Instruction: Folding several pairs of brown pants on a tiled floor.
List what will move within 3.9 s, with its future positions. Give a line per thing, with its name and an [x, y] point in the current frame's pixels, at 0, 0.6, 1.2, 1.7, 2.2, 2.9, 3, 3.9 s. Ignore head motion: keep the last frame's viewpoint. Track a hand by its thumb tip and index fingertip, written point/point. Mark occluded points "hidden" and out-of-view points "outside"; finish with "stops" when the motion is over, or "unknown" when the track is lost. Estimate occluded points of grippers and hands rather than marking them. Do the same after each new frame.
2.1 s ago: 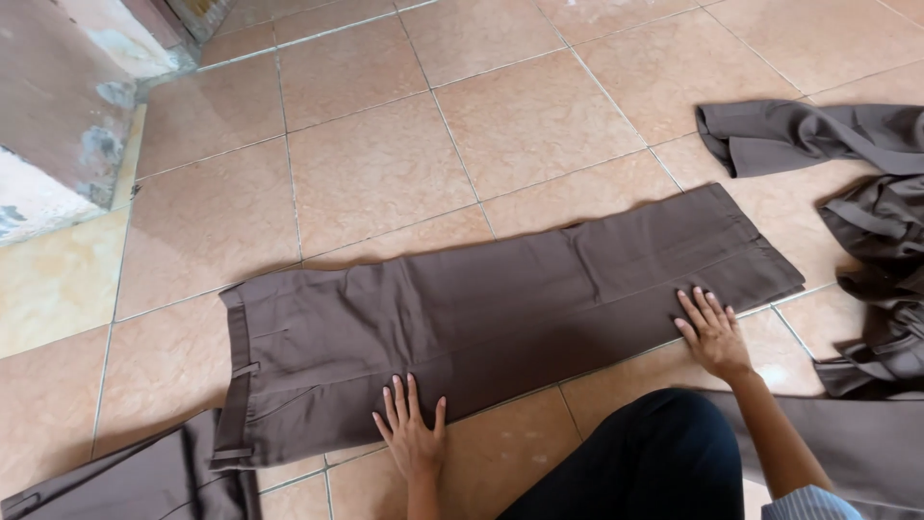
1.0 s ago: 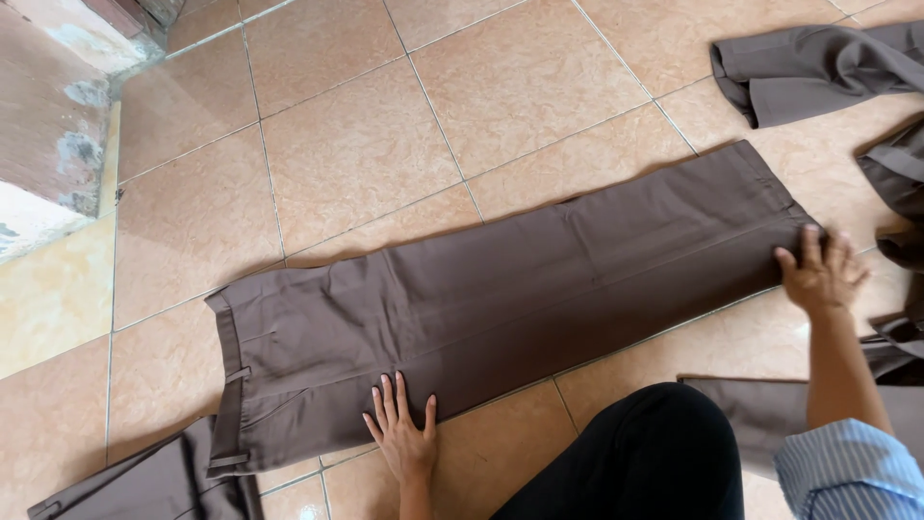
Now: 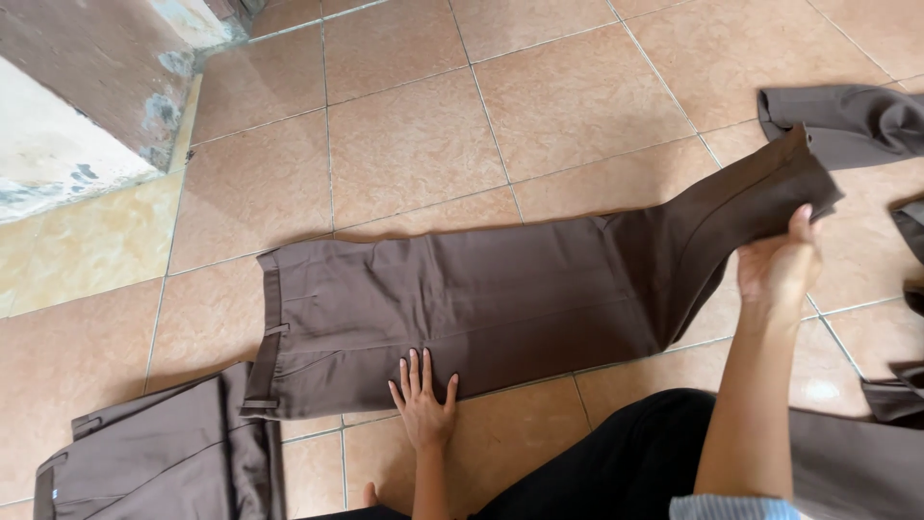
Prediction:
brown pants: [534, 296] [474, 307] [459, 310] [456, 312] [451, 314] [528, 333] [517, 334] [482, 330]
left hand: [456, 378]/[424, 353] [468, 319]/[486, 302] [501, 288]/[488, 272] [477, 319]/[449, 287] [472, 348]/[452, 320] [572, 335]/[560, 311] [546, 293]/[547, 270] [398, 302]/[385, 291]
right hand: [806, 211]/[792, 187] [564, 277]/[559, 256] [517, 323]/[508, 310] [574, 299]/[586, 283] [608, 302]/[634, 284] [660, 250]/[660, 226] [616, 258]/[618, 234] [521, 313]/[525, 287]

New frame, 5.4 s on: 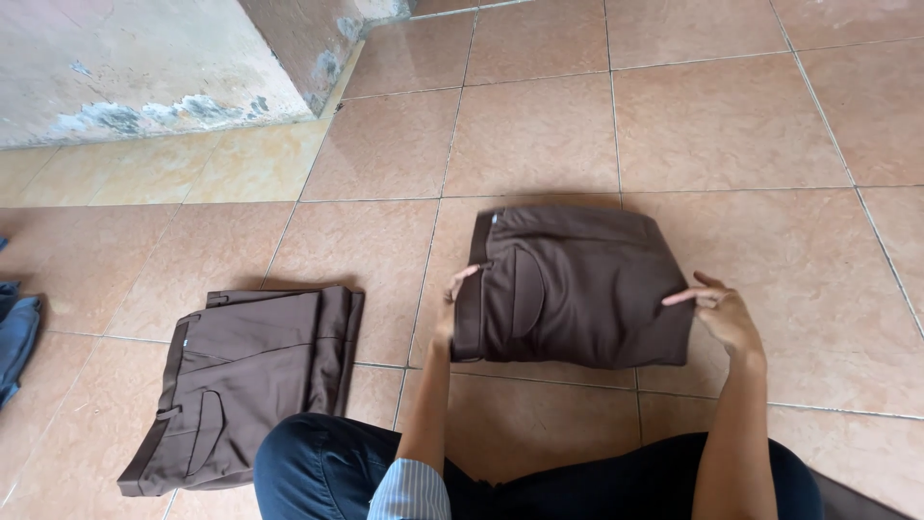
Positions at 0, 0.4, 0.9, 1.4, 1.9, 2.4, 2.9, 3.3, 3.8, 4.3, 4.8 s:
brown pants: [570, 286] [571, 317] [570, 325] [570, 325] [570, 325] [569, 344] [477, 324] [223, 308] [224, 382] [229, 387] [198, 395]
left hand: [463, 293]/[467, 273] [497, 323]/[481, 321] [516, 317]/[495, 290] [539, 334]/[518, 302] [500, 340]/[478, 315] [507, 341]/[497, 343] [404, 288]/[398, 279] [151, 302]/[135, 294] [264, 368]/[233, 358] [328, 360]/[299, 358] [306, 359]/[295, 362]
right hand: [691, 314]/[675, 297] [662, 329]/[690, 322] [573, 318]/[582, 284] [567, 331]/[567, 302] [644, 320]/[666, 302] [637, 348]/[662, 345] [551, 315]/[560, 304] [290, 304]/[310, 283] [343, 402]/[343, 389] [326, 416]/[348, 404] [342, 419]/[353, 411]

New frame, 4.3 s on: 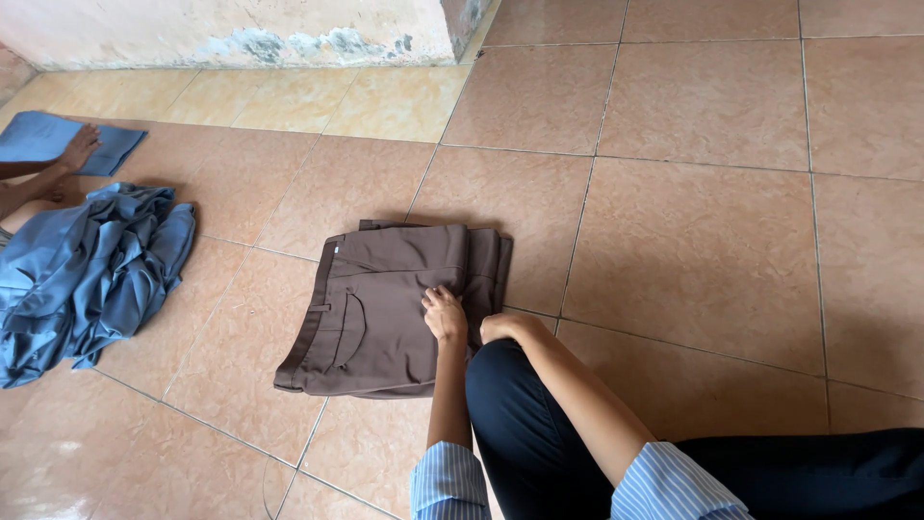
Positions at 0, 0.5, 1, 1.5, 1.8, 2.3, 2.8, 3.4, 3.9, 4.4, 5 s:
brown pants: [383, 308] [389, 308] [398, 318] [446, 295] stops
brown pants: hidden hidden hidden hidden hidden hidden outside outside outside [825, 335] [857, 275]
left hand: [461, 299]/[435, 292] [456, 294]/[444, 295] [498, 298]/[480, 277] [643, 272]/[632, 249] [620, 280]/[615, 256] [612, 282]/[603, 266] [613, 284]/[601, 268] [648, 293]/[633, 239] [632, 245]/[638, 230] [533, 187]/[519, 192] [808, 373]/[752, 228]
right hand: [479, 350]/[490, 343] [492, 356]/[495, 350] [497, 329]/[500, 324] [756, 292]/[747, 284] outside unknown

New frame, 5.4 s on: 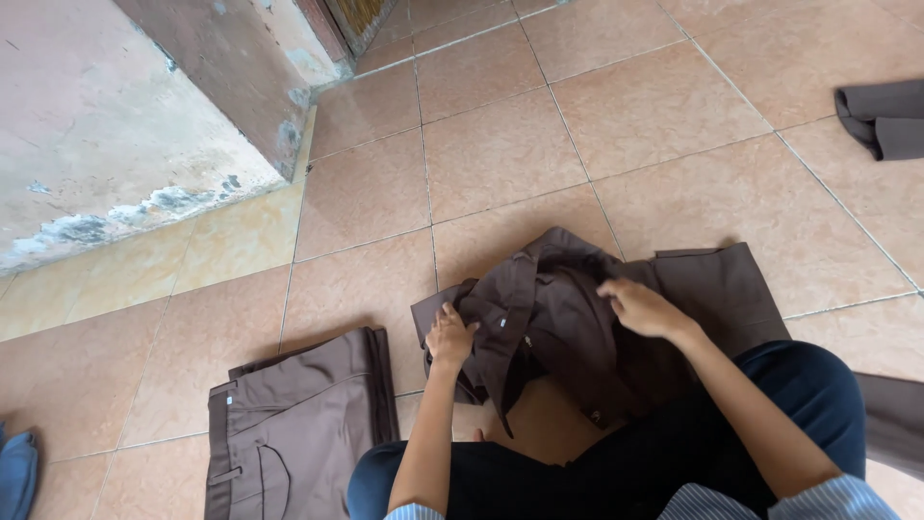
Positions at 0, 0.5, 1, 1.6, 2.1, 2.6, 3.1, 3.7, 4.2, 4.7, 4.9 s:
brown pants: [577, 325] [568, 321] [556, 307] [580, 321] [580, 320] [588, 318] [556, 307] [539, 297] [550, 307] [547, 302] [531, 292]
left hand: [475, 325]/[446, 307] [491, 343]/[497, 323] [447, 280]/[430, 278] [468, 295]/[452, 295] [473, 275]/[463, 285] [582, 362]/[557, 322] [423, 271]/[425, 285] [352, 273]/[351, 291] [353, 277]/[355, 282] [347, 279]/[348, 279] [343, 279]/[344, 277]
right hand: [616, 302]/[601, 294] [618, 358]/[599, 336] [593, 361]/[584, 322] [629, 314]/[653, 306] [637, 283]/[627, 276] [577, 341]/[574, 343] [559, 389]/[565, 349] [613, 331]/[612, 308] [497, 359]/[507, 337] [512, 329]/[521, 324] [546, 262]/[550, 263]

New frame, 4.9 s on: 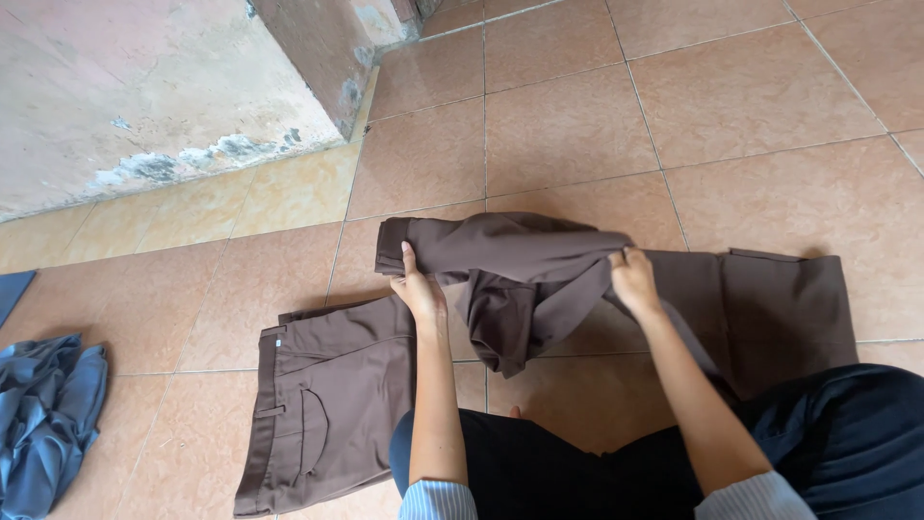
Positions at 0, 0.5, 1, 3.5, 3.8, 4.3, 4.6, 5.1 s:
brown pants: [592, 282] [615, 291] [593, 297] [678, 153] [689, 259] [658, 263] stops
left hand: [402, 245]/[402, 244] [401, 238]/[400, 251] [381, 252]/[376, 258] [401, 244]/[406, 243] [446, 313]/[438, 318] [440, 291]/[420, 253] [611, 311]/[575, 287] [615, 328]/[587, 305]
right hand: [610, 253]/[613, 254] [671, 265]/[670, 257] [678, 335]/[691, 319] outside [840, 270]/[823, 263] [847, 286]/[888, 268] [858, 306]/[873, 297] [862, 239]/[866, 221]

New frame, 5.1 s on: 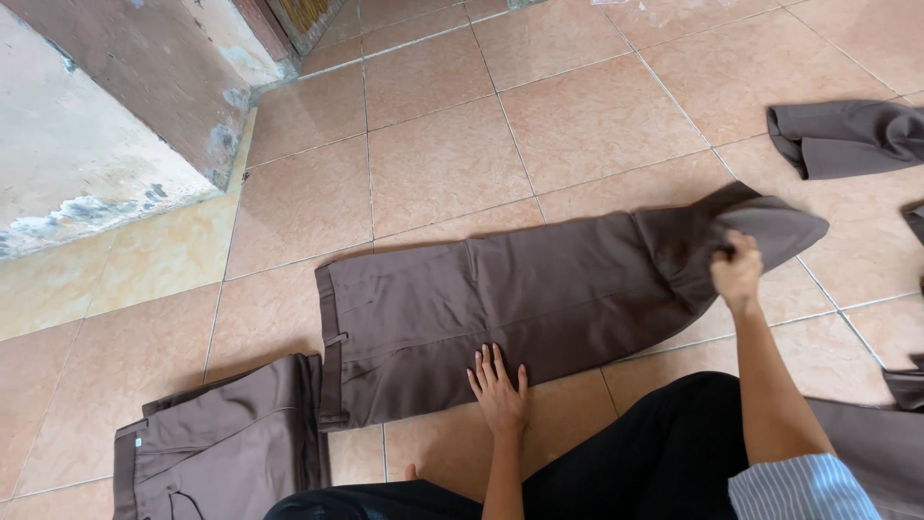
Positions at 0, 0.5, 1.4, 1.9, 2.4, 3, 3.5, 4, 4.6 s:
brown pants: [556, 296] [500, 315] [498, 314] [585, 302] [585, 302] [585, 302] [585, 302] [555, 310] [540, 321]
left hand: [522, 366]/[493, 346] [522, 364]/[494, 345] [521, 366]/[495, 346] [519, 369]/[492, 349] [516, 369]/[483, 349] [482, 368]/[454, 355] [390, 379]/[356, 386] [347, 385]/[337, 407] [378, 331]/[360, 331]
right hand: [723, 254]/[724, 236] [622, 305]/[627, 303] [617, 254]/[635, 240] [805, 291]/[829, 323] [771, 282]/[816, 265] [517, 368]/[509, 341] [518, 372]/[510, 343] [517, 367]/[508, 339] [436, 354]/[433, 327]

